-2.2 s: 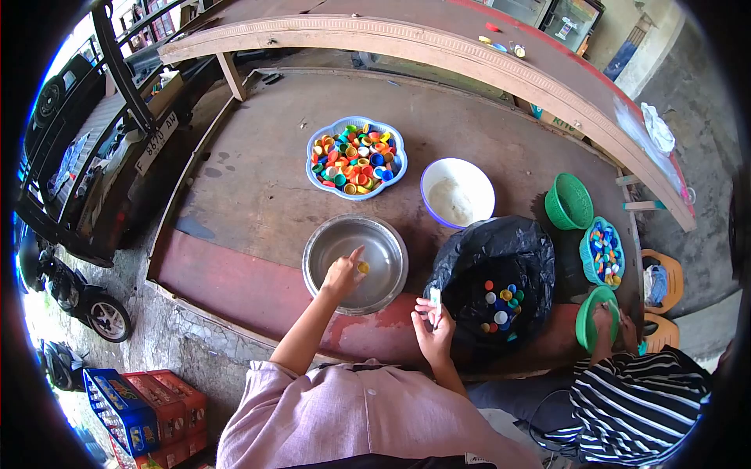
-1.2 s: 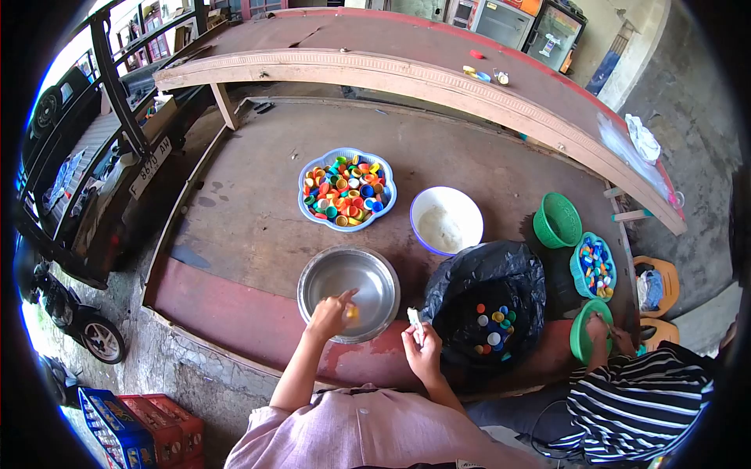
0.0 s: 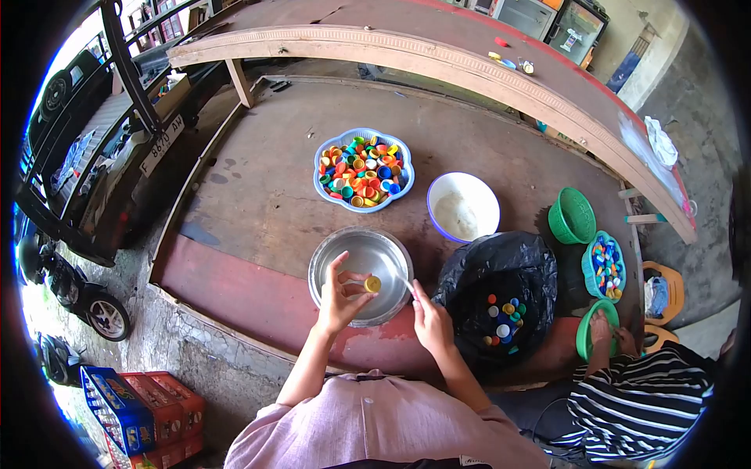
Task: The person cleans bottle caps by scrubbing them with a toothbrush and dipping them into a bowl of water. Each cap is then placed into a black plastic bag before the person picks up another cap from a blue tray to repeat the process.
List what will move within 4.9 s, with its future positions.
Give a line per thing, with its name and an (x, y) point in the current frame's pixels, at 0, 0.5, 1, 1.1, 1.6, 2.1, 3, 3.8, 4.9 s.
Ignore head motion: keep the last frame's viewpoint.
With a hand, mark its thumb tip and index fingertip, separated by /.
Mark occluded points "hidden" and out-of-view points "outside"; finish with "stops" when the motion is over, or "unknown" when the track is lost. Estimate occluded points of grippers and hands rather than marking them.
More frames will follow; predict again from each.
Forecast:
pink and white toothbrush: (412, 291) (408, 292) (403, 300) (403, 298) (407, 292) (398, 300) (392, 312) (406, 306) (400, 298)
left hand: (373, 295)/(346, 250) (377, 298)/(350, 253) (374, 297)/(354, 263) (371, 294)/(353, 261) (376, 303)/(360, 265) (370, 300)/(373, 287) (361, 289)/(376, 293) (355, 285)/(374, 300) (365, 294)/(370, 286)
right hand: (415, 300)/(416, 280) (412, 304)/(410, 283) (406, 310)/(407, 290) (407, 311)/(410, 290) (407, 304)/(400, 292) (406, 322)/(408, 296) (402, 331)/(395, 307) (412, 324)/(406, 303) (402, 318)/(402, 296)

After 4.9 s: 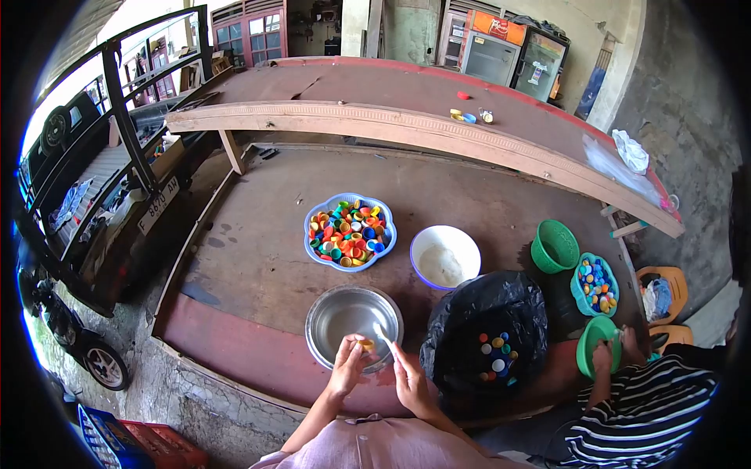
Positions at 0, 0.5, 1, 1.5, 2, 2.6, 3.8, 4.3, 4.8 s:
pink and white toothbrush: (390, 344) (403, 343) (441, 353) (498, 352) (501, 341) (376, 367) (405, 360) stops
yellow bottle cap: (366, 345) (367, 344) (359, 298) hidden hidden hidden hidden hidden hidden
white bottle cap: (499, 366) (499, 366) (499, 366) hidden hidden hidden (357, 331) (351, 336) (350, 337)
left hand: (358, 342)/(362, 335) (355, 341)/(364, 342) (355, 299)/(352, 295) (366, 297)/(334, 270) (356, 351)/(344, 330) (376, 379)/(374, 357) (356, 338)/(358, 321) (365, 339)/(357, 311) (365, 342)/(354, 306)
right hand: (393, 361)/(392, 341) (405, 361)/(406, 340) (437, 365)/(446, 350) (487, 366)/(499, 361) (490, 354)/(497, 352) (376, 376)/(383, 370) (394, 368)/(400, 368) stops

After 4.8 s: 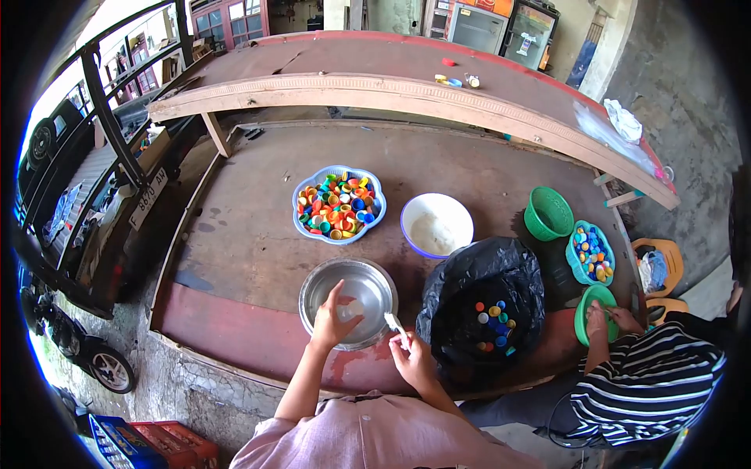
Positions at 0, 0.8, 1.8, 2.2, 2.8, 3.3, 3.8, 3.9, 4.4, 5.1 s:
pink and white toothbrush: (400, 332) (410, 322) (374, 323) (384, 316) (374, 320) (372, 321) (388, 312) (373, 327) (386, 313) (389, 320)
left hand: (359, 316)/(346, 279) (357, 315)/(337, 274) (361, 329)/(322, 284) (357, 324)/(316, 286) (349, 324)/(332, 292) (351, 321)/(337, 294) (348, 315)/(355, 306) (344, 314)/(352, 304) (332, 309)/(353, 307) (339, 311)/(357, 313)
right hand: (393, 340)/(400, 340) (399, 338)/(405, 340) (391, 339)/(377, 319) (396, 333)/(391, 313) (387, 339)/(379, 320) (389, 339)/(382, 317) (399, 334)/(392, 310) (390, 344)/(378, 324) (398, 332)/(391, 311) (403, 333)/(394, 313)

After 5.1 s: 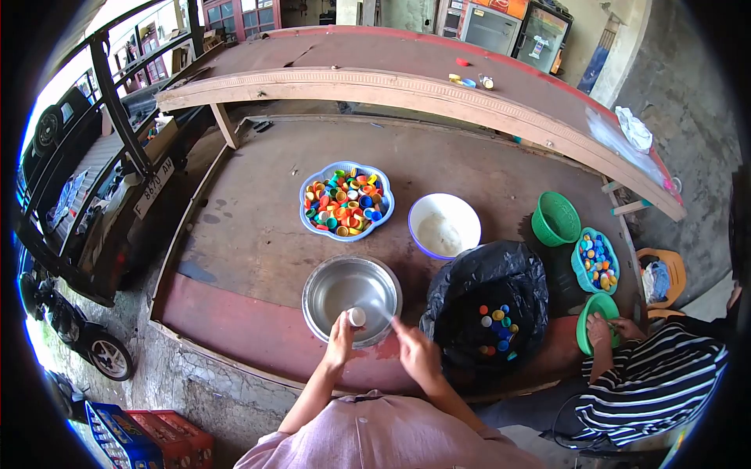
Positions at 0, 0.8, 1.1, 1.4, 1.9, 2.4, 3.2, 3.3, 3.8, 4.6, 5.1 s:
pink and white toothbrush: (393, 320) (384, 325) (387, 326) (402, 308) (385, 327) (407, 317) (510, 315) (509, 318) (512, 328) (409, 321) (420, 319)
white bottle cap: (357, 317) (359, 317) (364, 320) (367, 321) (368, 324) (357, 302) (339, 205) stops
light blue bottle cap: hidden hidden hidden hidden hidden hidden hidden hidden hidden (388, 341) (351, 309)
left hand: (343, 309)/(361, 311) (343, 307)/(359, 309) (349, 307)/(372, 315) (351, 308)/(374, 317) (355, 312)/(374, 321) (355, 299)/(357, 297) (337, 274)/(307, 245) (330, 289)/(300, 262) (343, 314)/(318, 283) (388, 348)/(388, 328) (354, 314)/(351, 298)
right hand: (406, 334)/(398, 314) (407, 336)/(398, 315) (409, 337)/(397, 319) (417, 328)/(408, 309) (404, 339)/(393, 324) (415, 332)/(413, 316) (487, 328)/(504, 322) (494, 335)/(513, 324) (499, 345)/(510, 339) (383, 341)/(400, 329) (396, 336)/(410, 327)

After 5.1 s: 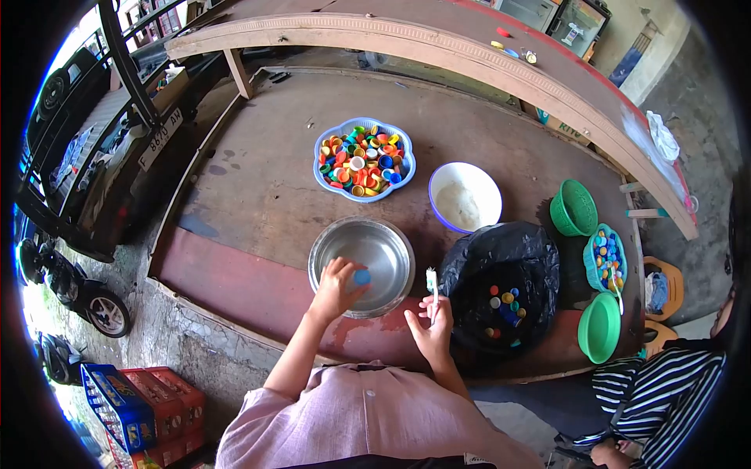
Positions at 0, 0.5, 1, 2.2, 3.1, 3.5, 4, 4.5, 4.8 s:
pink and white toothbrush: (434, 294) (426, 299) (425, 302) (424, 303) (393, 284) (392, 287) (388, 297) (388, 296) (395, 288)
light blue bottle cap: (361, 277) (367, 272) (371, 269) (380, 268) (372, 287) (370, 284) (370, 285) (371, 282) (369, 279)
left hand: (364, 282)/(363, 264) (365, 279)/(365, 242) (370, 277)/(371, 253) (380, 279)/(376, 236) (371, 295)/(343, 250) (371, 293)/(343, 249) (372, 292)/(351, 250) (371, 288)/(358, 256) (367, 285)/(361, 260)
right hand: (407, 309)/(422, 302) (401, 314)/(417, 304) (400, 316)/(416, 306) (403, 317)/(417, 314) (406, 305)/(399, 282) (403, 308)/(394, 284) (395, 315)/(394, 293) (397, 315)/(398, 293) (402, 308)/(403, 285)

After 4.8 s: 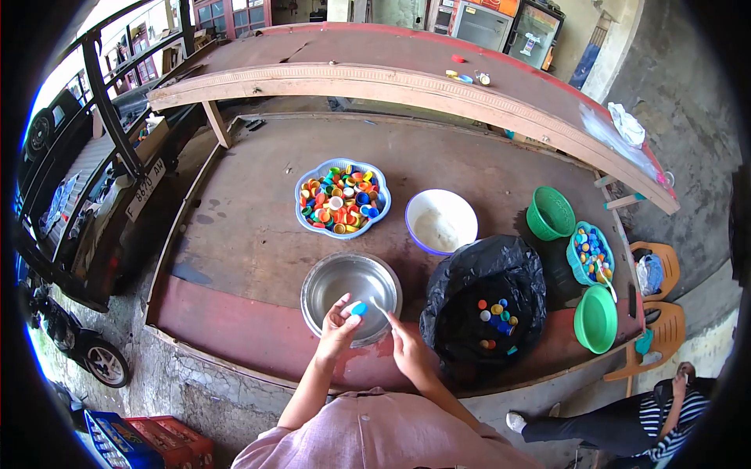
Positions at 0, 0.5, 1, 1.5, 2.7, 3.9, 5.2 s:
pink and white toothbrush: (385, 314) (386, 304) (388, 315) (387, 317) (394, 307) (524, 324) (542, 329)
light blue bottle cap: (359, 308) (372, 318) (365, 320) (371, 322) (358, 310) (341, 229) hidden
green bottle cap: (512, 351) (512, 351) (512, 351) (512, 351) (512, 351) hidden (520, 336)
left hand: (358, 314)/(349, 292) (376, 326)/(355, 293) (367, 328)/(348, 289) (369, 330)/(348, 285) (350, 307)/(364, 304) (345, 233)/(338, 222) (366, 338)/(358, 308)
right hand: (394, 332)/(392, 310) (380, 312)/(377, 316) (407, 331)/(394, 309) (405, 330)/(393, 309) (400, 331)/(400, 305) (505, 330)/(514, 334) (518, 337)/(526, 336)

